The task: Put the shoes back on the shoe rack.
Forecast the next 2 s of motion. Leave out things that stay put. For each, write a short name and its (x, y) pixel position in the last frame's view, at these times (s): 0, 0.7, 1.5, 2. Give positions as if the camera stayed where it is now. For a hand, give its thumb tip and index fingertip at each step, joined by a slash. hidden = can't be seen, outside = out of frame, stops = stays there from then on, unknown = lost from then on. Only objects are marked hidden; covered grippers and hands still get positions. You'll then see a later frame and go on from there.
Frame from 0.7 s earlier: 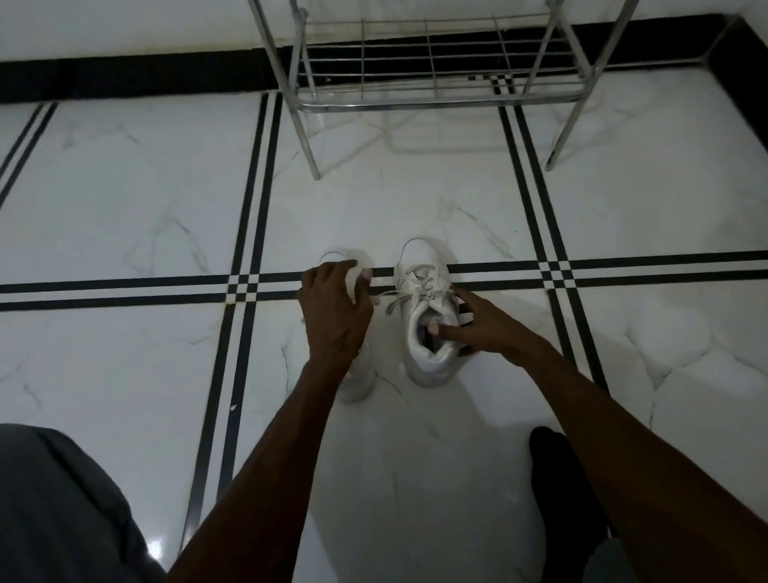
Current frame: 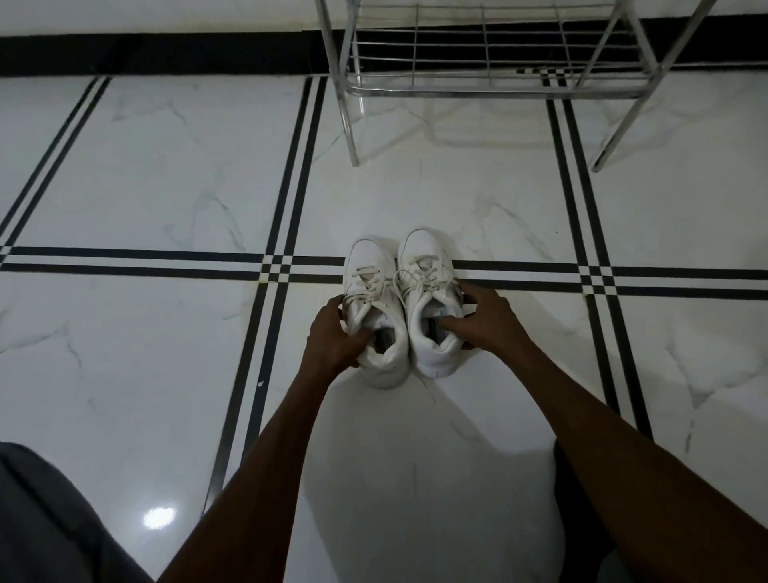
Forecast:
white left sneaker: (376, 311) (437, 214) outside outside
white right sneaker: (430, 302) (498, 217) outside outside
left hand: (377, 330)/(353, 300) (427, 234)/(407, 207) outside outside
right hand: (438, 318)/(447, 287) (511, 243)/(523, 204) outside outside

